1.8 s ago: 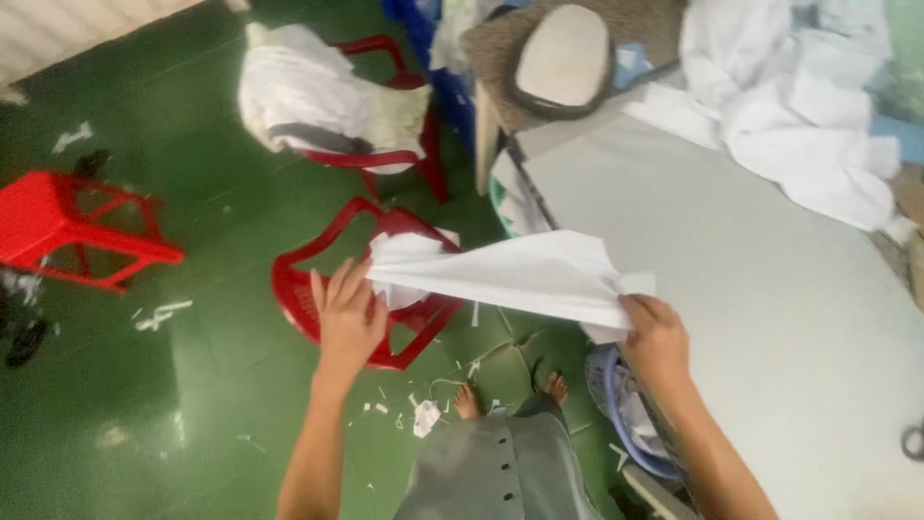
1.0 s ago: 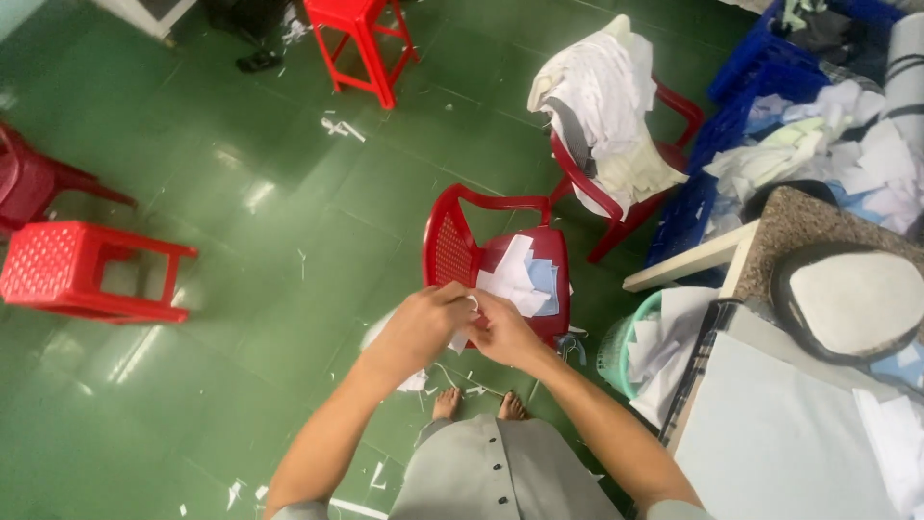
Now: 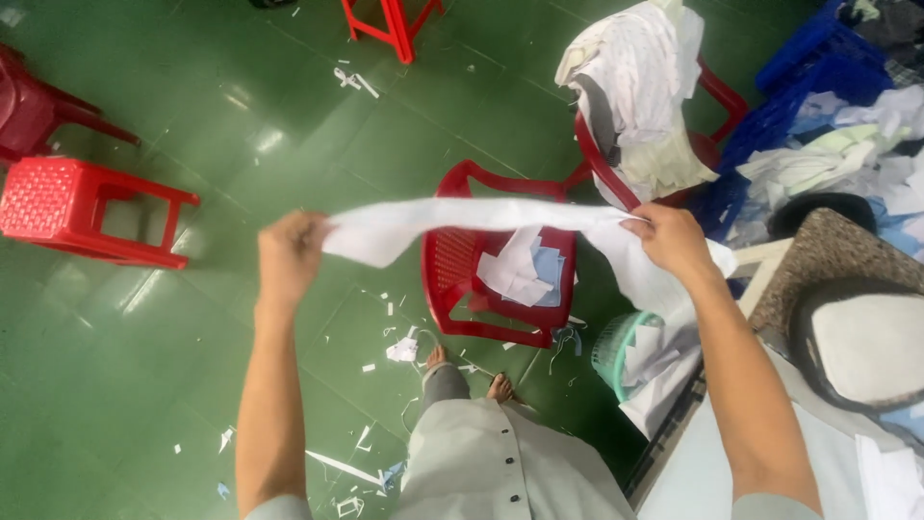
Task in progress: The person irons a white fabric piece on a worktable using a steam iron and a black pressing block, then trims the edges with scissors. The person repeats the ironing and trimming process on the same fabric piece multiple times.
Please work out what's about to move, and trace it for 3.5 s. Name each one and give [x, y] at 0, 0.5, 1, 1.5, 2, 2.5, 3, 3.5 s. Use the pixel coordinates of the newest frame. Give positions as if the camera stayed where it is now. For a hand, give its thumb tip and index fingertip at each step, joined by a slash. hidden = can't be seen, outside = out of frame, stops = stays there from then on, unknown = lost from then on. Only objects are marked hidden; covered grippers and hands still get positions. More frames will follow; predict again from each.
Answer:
plain white fabric piece: [505, 215] [424, 239] [407, 267] [430, 247] [442, 235] [451, 257] [541, 415] [541, 415]
left hand: [326, 223]/[329, 223] [376, 225]/[388, 222] [266, 302]/[265, 303] [302, 211]/[297, 212] [405, 222]/[403, 207] [480, 304]/[497, 280] outside outside
right hand: [626, 223]/[631, 218] [517, 227]/[509, 212] [559, 322]/[539, 311] [547, 233]/[553, 232] [515, 259]/[528, 248] [546, 389]/[561, 386] outside outside

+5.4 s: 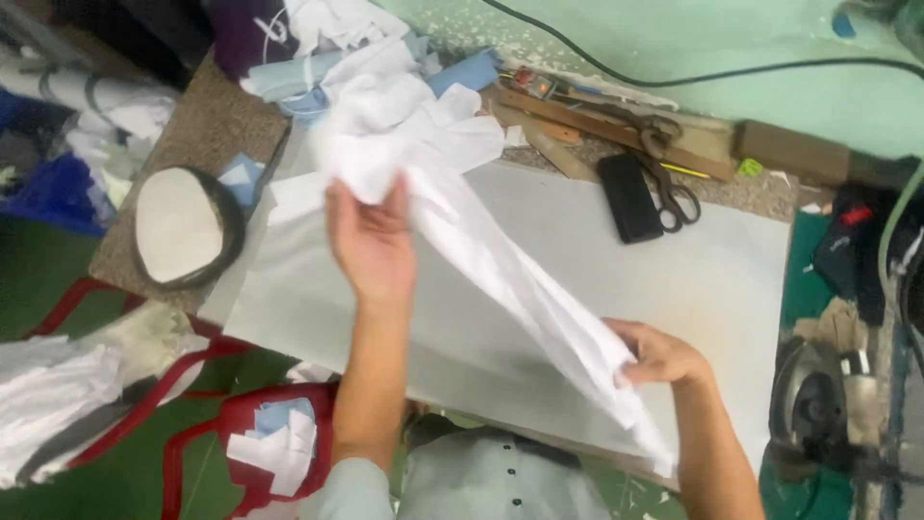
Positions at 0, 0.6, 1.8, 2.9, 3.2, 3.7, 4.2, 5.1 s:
white striped shirt panel: [498, 267] [449, 266] [525, 307] [497, 247] [561, 327] [493, 273] [493, 348] [486, 344]
left hand: [345, 190]/[357, 182] [383, 307]/[381, 295] [365, 219]/[378, 214] [477, 292]/[486, 269] [388, 239]/[404, 224] [303, 252]/[320, 245] [318, 360]/[335, 347] [458, 347]/[449, 310]
right hand: [628, 370]/[575, 315] [727, 446]/[774, 473] [691, 303]/[679, 299] [592, 357]/[589, 345] [699, 352]/[693, 343] [670, 363]/[656, 346] [627, 447]/[618, 443] [664, 454]/[684, 446]

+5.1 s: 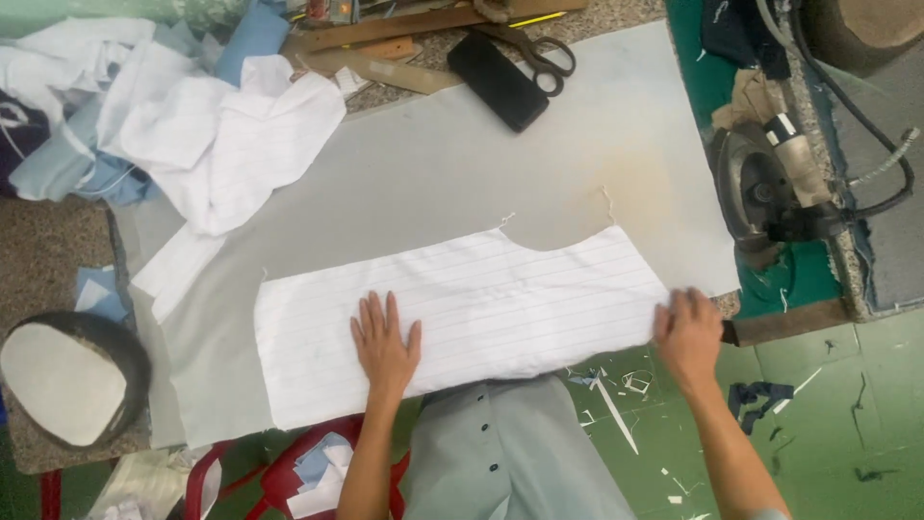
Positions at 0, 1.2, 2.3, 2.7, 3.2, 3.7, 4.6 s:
steam iron: [768, 185] [762, 176] [283, 381] [211, 387] [416, 338] [487, 223] [308, 261]
left hand: [420, 323]/[391, 294] [709, 330]/[710, 285] [235, 405]/[205, 405] [232, 419]/[201, 420] [362, 328]/[324, 303] [415, 303]/[387, 276] [299, 280]/[288, 266]
right hand: [652, 306]/[666, 290] [781, 180]/[798, 153] [280, 403]/[288, 366] [198, 402]/[214, 370] [389, 354]/[413, 331] [467, 243]/[478, 217] [298, 284]/[310, 258]

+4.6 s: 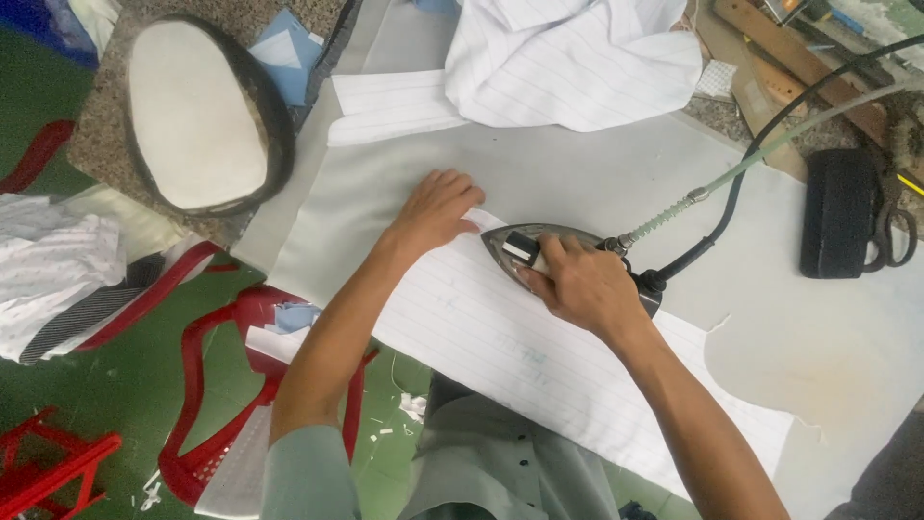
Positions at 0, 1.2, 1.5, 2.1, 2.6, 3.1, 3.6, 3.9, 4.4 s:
black rectangular pressing block: [836, 212] [836, 212] [836, 212] [836, 212] [804, 210] [700, 230] [478, 339] [330, 352] [402, 357]
steam iron: [563, 267] [508, 232] [619, 321] [809, 379] [828, 376] [824, 375] [781, 377] [520, 362] [389, 285]
left hand: [478, 225]/[479, 202] [437, 212]/[429, 181] [498, 258]/[488, 209] [711, 234]/[745, 201] [772, 254]/[826, 230] [702, 265]/[720, 221] [503, 356]/[490, 315] [354, 371]/[334, 341] [406, 380]/[423, 360]
right hand: [526, 272]/[547, 248] [468, 222]/[504, 216] [585, 307]/[617, 301] [776, 366]/[796, 349] [842, 423]/[850, 393] [812, 386]/[820, 345] [769, 364]/[795, 331] [499, 363]/[518, 328] [352, 291]/[377, 264]

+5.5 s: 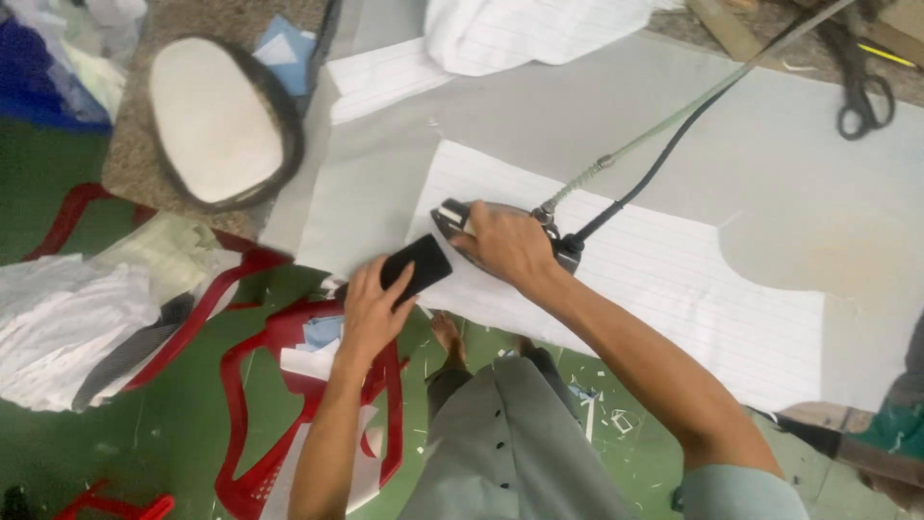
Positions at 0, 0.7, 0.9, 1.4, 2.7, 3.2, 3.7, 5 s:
black rectangular pressing block: [403, 276] [600, 302] [609, 301] [604, 303] [604, 303] [540, 306] [402, 298] [413, 233]
steam iron: [501, 240] [678, 197] [670, 197] [655, 195] [473, 141] [489, 199] [426, 215] [422, 124]
left hand: [417, 299]/[419, 266] [617, 326]/[631, 297] [627, 325]/[631, 283] [504, 209]/[504, 173] [517, 253]/[502, 219] [545, 333]/[537, 290] [413, 321]/[390, 289] [433, 250]/[410, 215]
right hand: [455, 242]/[484, 224] [657, 192]/[676, 160] [701, 247]/[699, 196] [637, 177]/[656, 150] [440, 131]/[472, 121] [452, 192]/[480, 169] [387, 221]/[413, 200] [385, 138]/[408, 118]

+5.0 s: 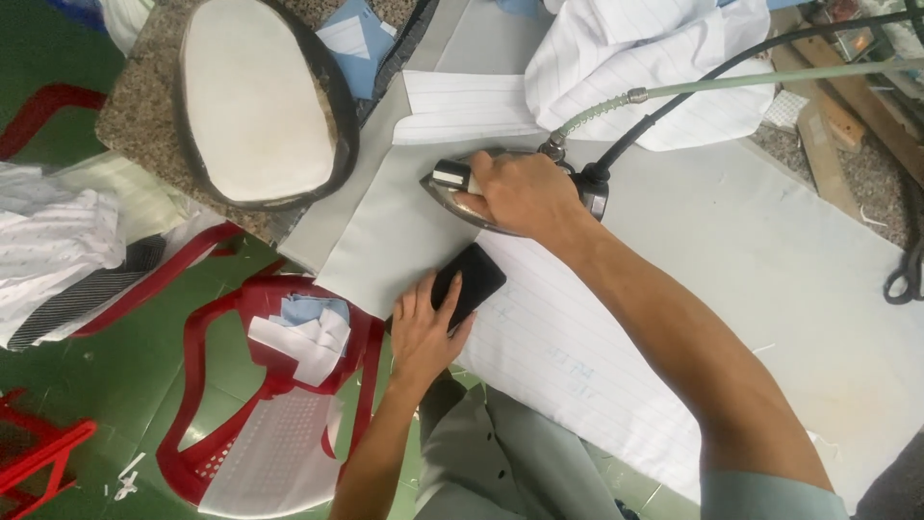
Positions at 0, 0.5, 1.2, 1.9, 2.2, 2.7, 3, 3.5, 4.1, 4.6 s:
black rectangular pressing block: [458, 292] [457, 291] [630, 288] [597, 279] [477, 284] [465, 264] [465, 266] [492, 240] [583, 253] [581, 250]
steam iron: [508, 191] [539, 218] [777, 344] [764, 337] [709, 316] [567, 236] [549, 213] [619, 289] [739, 355] [727, 354]
left hand: [472, 312]/[461, 274] [472, 309]/[464, 275] [609, 313]/[665, 283] [600, 307]/[620, 271] [497, 290]/[480, 265] [488, 273]/[468, 242] [491, 276]/[468, 244] [500, 266]/[521, 225] [563, 282]/[621, 248] [572, 273]/[616, 245]
right hand: [463, 195]/[493, 177] [497, 194]/[529, 192] [768, 312]/[790, 321] [764, 314]/[792, 289] [684, 308]/[709, 271] [532, 221]/[567, 216] [516, 198]/[550, 195] [593, 254]/[618, 266] [725, 322]/[742, 335] [728, 407]/[752, 359]

